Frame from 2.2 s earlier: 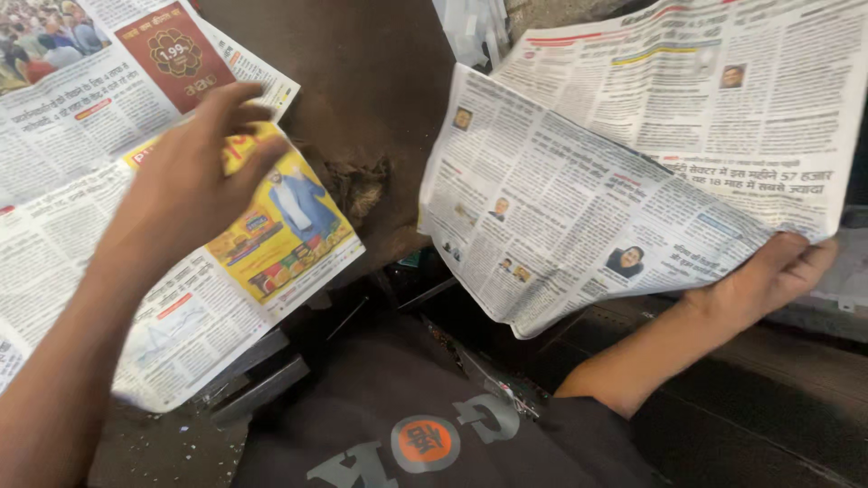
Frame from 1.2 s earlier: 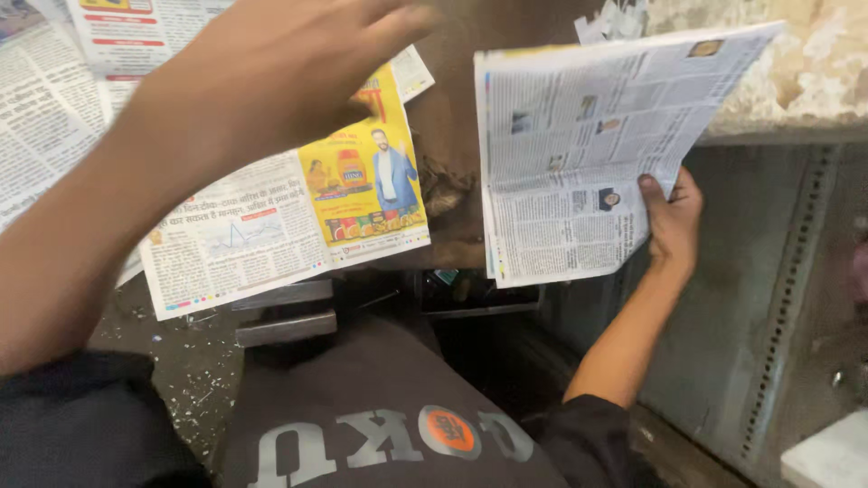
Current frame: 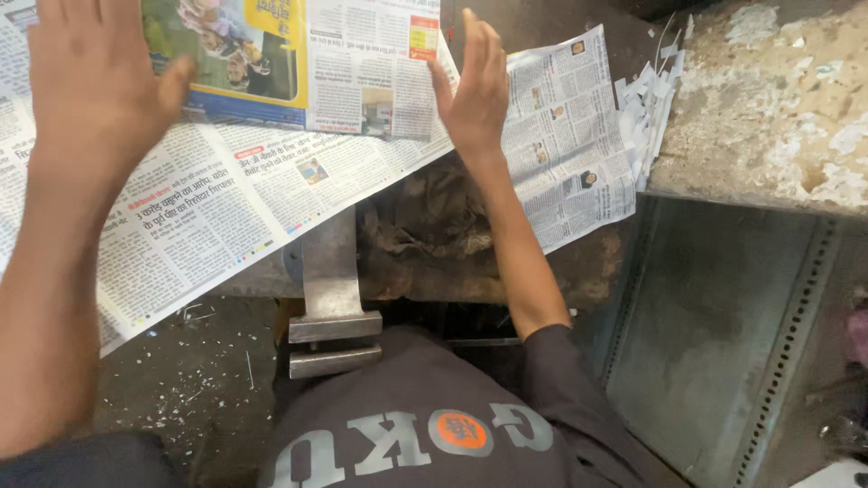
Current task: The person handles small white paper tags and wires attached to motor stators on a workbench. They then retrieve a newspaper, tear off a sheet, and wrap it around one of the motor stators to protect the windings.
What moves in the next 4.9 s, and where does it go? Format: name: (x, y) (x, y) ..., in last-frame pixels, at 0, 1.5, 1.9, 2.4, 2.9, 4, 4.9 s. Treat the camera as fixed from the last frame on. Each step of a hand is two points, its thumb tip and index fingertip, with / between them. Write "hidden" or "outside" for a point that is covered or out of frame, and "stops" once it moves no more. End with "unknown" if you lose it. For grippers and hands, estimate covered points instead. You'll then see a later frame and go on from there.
folded newspaper with colourful adverts: (278, 65) (540, 268) (675, 255) stops
newspaper sheet with handshake photo and university advert: (217, 190) (217, 190) outside (49, 196) (305, 59) (294, 59) (308, 75)
newspaper sheet with blue photo: hidden (320, 54) (279, 20) (378, 81) (536, 60) (513, 61) (514, 62)
right hand: (421, 69)/(457, 23) (514, 109)/(522, 87) (381, 1)/outside (466, 9)/outside (621, 6)/outside outside (636, 22)/(631, 21)

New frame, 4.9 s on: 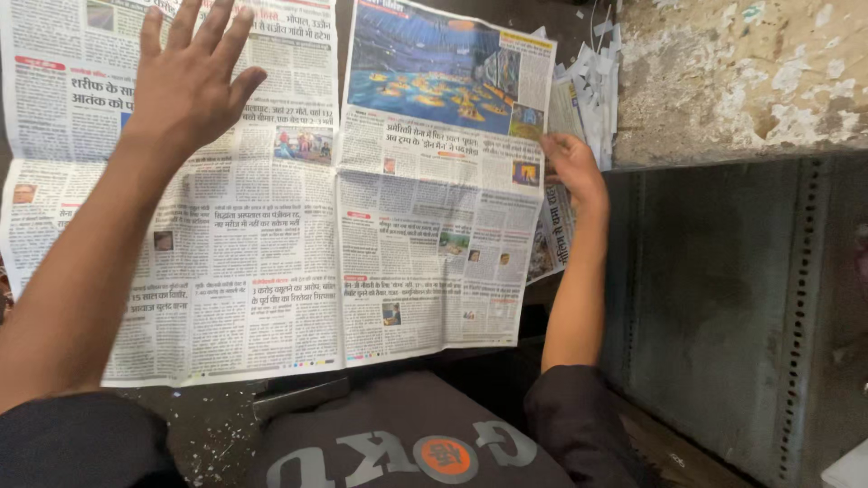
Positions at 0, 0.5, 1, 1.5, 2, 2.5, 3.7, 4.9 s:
newspaper sheet with handshake photo and university advert: (183, 169) (174, 182) (188, 201) (209, 225) (209, 225) (209, 225) hidden outside
newspaper sheet with blue photo: (445, 183) (457, 250) (529, 277) (572, 346) (572, 390) (609, 339) (526, 308) (526, 308)
left hand: (259, 74)/(244, 14) (224, 137)/(209, 79) (210, 208)/(197, 157) (291, 216)/(288, 154) (533, 359)/(559, 332) (559, 262)/(573, 228) unknown
right hand: (546, 141)/(543, 143) (549, 254)/(543, 257) (632, 311)/(633, 311) (706, 406)/(729, 396) (734, 462)/(728, 434) (717, 347)/(714, 333) (406, 254)/(419, 234) (159, 193)/(171, 167)

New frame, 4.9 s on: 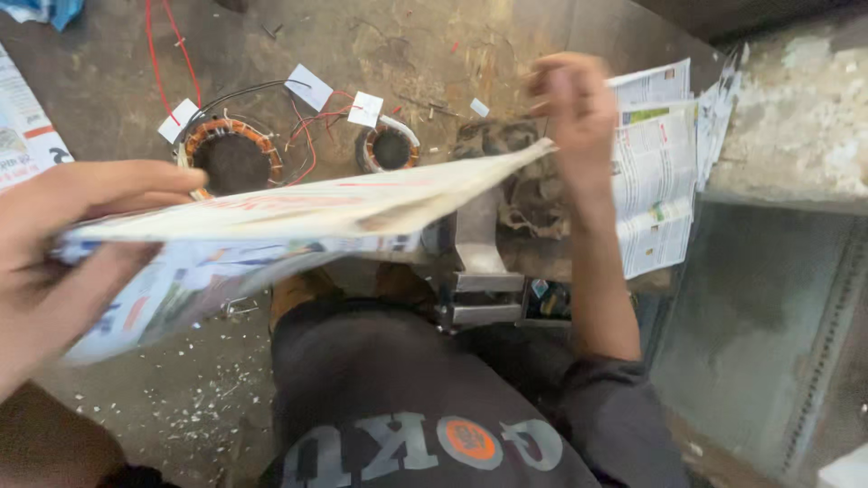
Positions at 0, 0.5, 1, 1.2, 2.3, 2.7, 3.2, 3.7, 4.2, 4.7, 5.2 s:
newspaper sheet with handshake photo and university advert: (292, 224) (243, 124) outside outside (411, 13) (411, 13) (411, 13) (411, 13) (411, 13) (435, 25) (429, 34)
small round stator with wires and tag: (389, 148) (496, 129) (613, 109) (637, 111) (422, 14) (427, 12) (434, 7) (444, 8) (441, 1) (454, 7) (448, 16)
left hand: (176, 215)/(204, 168) outside unknown
right hand: (573, 83)/(557, 58) (401, 122)/(408, 91) (584, 124)/(649, 86) (605, 129)/(671, 88) (403, 34)/outside (398, 47)/outside (404, 39)/outside (413, 40)/outside (412, 32)/outside (423, 36)/outside (417, 39)/outside

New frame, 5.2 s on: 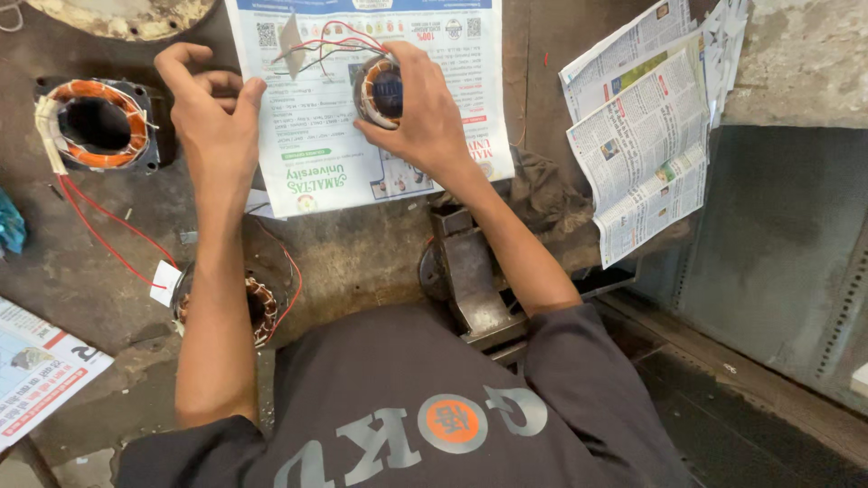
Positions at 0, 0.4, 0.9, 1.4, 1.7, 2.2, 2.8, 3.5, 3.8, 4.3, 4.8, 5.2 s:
newspaper sheet with handshake photo and university advert: (373, 95) (375, 94) (379, 79) (372, 78) (361, 87) (347, 85) (334, 68) (341, 77) (350, 85) (378, 95) (399, 64) (392, 77)
left hand: (255, 88)/(203, 58) (304, 207)/(246, 155) (301, 180)/(294, 167) (292, 164)/(272, 149) (301, 94)/(257, 64) (351, 31)/(344, 23) (424, 73)/(405, 31) (279, 4)/outside (301, 2)/outside (408, 79)/(393, 51) (406, 130)/(388, 89) (388, 109)/(382, 96)
right hand: (361, 122)/(390, 41) (469, 179)/(521, 126) (511, 150)/(506, 133) (515, 133)/(517, 114) (470, 136)/(473, 116) (388, 119)/(384, 84) (422, 76)/(421, 38) (377, 36)/(375, 15) (435, 28)/(421, 24) (439, 18)/(423, 16) (435, 26)/outside (442, 103)/(443, 76)

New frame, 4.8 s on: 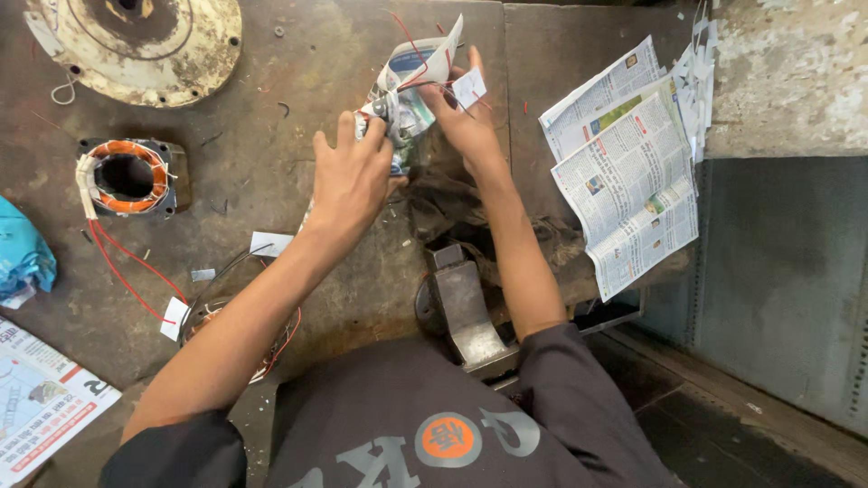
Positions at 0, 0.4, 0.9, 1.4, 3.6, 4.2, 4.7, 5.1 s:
newspaper sheet with handshake photo and university advert: (393, 122) (386, 134) (367, 153) (389, 127) hidden hidden hidden hidden
newspaper sheet with blue photo: (627, 194) (627, 194) (627, 194) (627, 194) (627, 194) (615, 173) (534, 202) (447, 232)
large round stator with wires and tag: (233, 339) (233, 339) (233, 339) (233, 339) (233, 339) (233, 339) (233, 339) (199, 386)
left hand: (397, 177)/(380, 143) (382, 160)/(377, 149) (346, 221)/(328, 200) (382, 179)/(395, 139) (134, 387)/(136, 374) (380, 371)/(381, 356) (292, 375)/(191, 320) (257, 401)/(148, 371)
right hand: (422, 89)/(460, 55) (431, 152)/(430, 129) (404, 176)/(393, 156) (401, 176)/(408, 146) (387, 162)/(381, 140) (653, 192)/(680, 181) unknown

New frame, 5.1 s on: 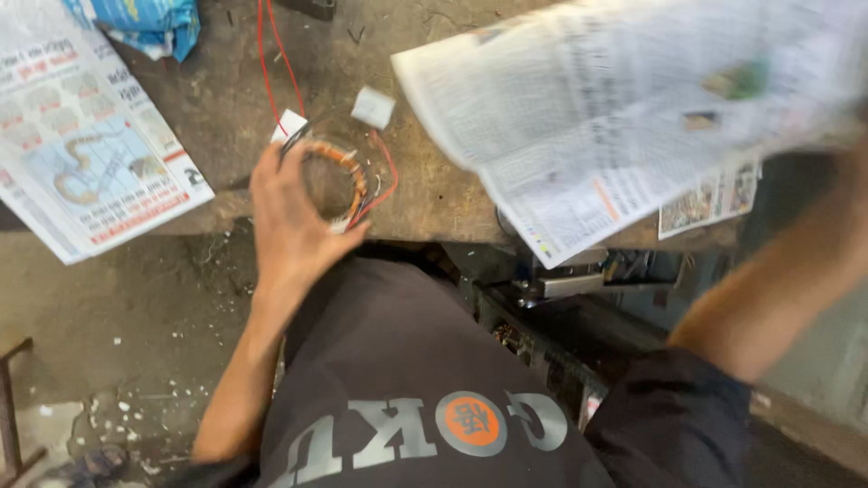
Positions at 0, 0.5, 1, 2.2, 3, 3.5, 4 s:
newspaper sheet with blue photo: (542, 141) (407, 135) (360, 153) stops
large round stator with wires and tag: (323, 183) (221, 213) (453, 155) (378, 159) stops
left hand: (363, 224)/(293, 138) (291, 268)/(152, 167) (465, 210)/(462, 120) (362, 147)/(339, 104) (359, 122)/(365, 109) (362, 133)/(367, 125) (396, 156)/(399, 147)

